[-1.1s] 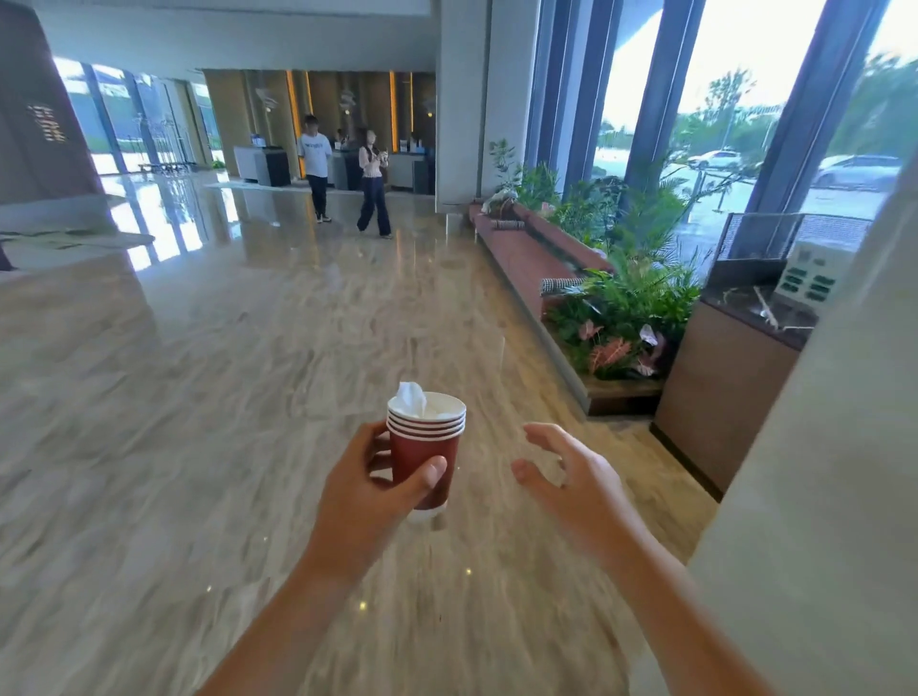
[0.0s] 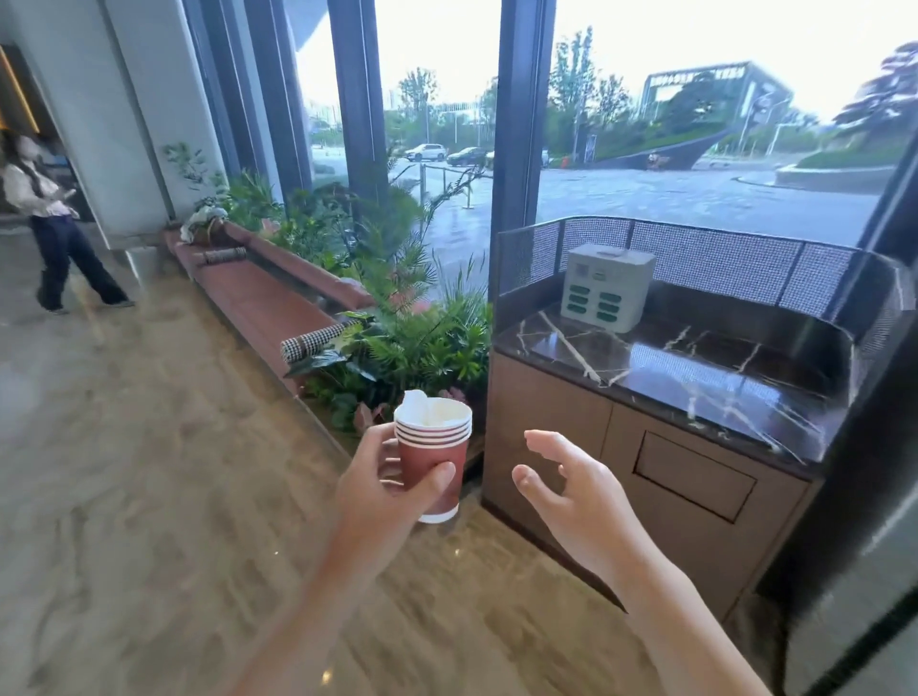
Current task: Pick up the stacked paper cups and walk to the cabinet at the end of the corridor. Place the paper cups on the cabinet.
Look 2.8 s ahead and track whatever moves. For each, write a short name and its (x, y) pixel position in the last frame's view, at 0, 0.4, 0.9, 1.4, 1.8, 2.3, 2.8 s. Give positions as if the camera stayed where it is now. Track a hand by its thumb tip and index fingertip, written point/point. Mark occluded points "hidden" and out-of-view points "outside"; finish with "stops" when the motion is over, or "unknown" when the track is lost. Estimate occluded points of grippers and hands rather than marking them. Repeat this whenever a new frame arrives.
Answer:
stack of red paper cups: (432, 456) (537, 327) (614, 295) (618, 283) (627, 308) (626, 316) (625, 322)
left hand: (448, 470)/(417, 435) (542, 331)/(531, 320) (616, 303)/(608, 287) (619, 292)/(615, 277) (629, 318)/(627, 302) (627, 327)/(626, 309) (625, 333)/(625, 316)
right hand: (518, 469)/(521, 432) (585, 349)/(595, 335) (642, 304)/(653, 297) (640, 285)/(652, 282) (647, 297)/(661, 299) (647, 308)/(662, 311) (644, 312)/(658, 315)

